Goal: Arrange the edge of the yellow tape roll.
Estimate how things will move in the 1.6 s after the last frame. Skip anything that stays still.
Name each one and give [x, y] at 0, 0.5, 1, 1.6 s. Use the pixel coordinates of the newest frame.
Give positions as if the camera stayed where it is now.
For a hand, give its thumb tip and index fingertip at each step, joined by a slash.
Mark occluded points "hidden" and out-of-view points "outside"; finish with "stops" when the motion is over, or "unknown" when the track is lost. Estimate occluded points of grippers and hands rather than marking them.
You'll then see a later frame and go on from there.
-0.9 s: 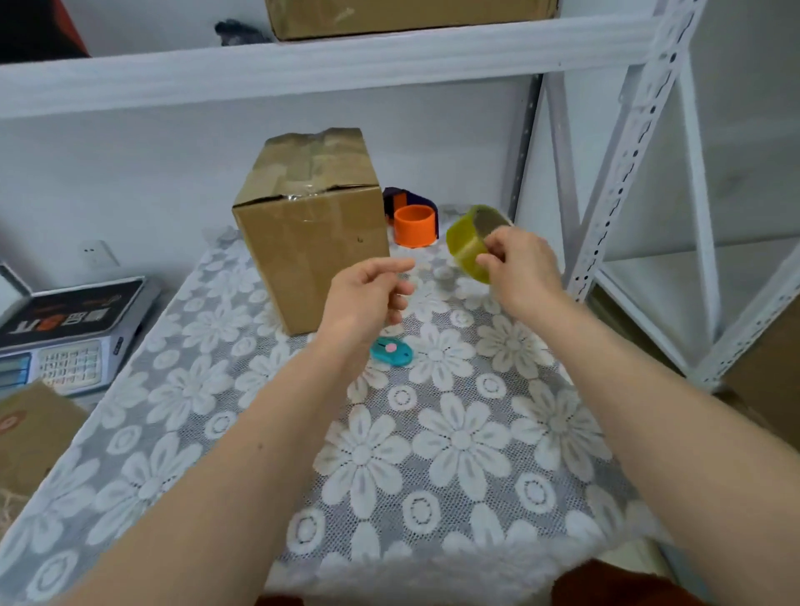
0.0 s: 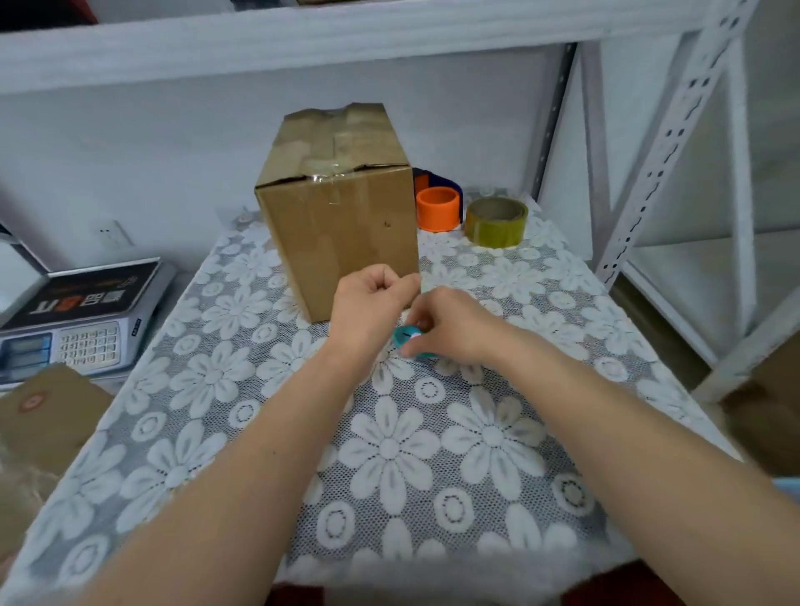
small teal box cutter: [410, 340] [529, 250] [537, 222] [542, 227]
left hand: [416, 279]/[394, 301] [455, 281]/[418, 301] [480, 268]/[450, 281] [451, 291]/[416, 319]
right hand: [396, 353]/[409, 334] [540, 256]/[541, 250] [534, 231]/[541, 230] [499, 252]/[507, 252]

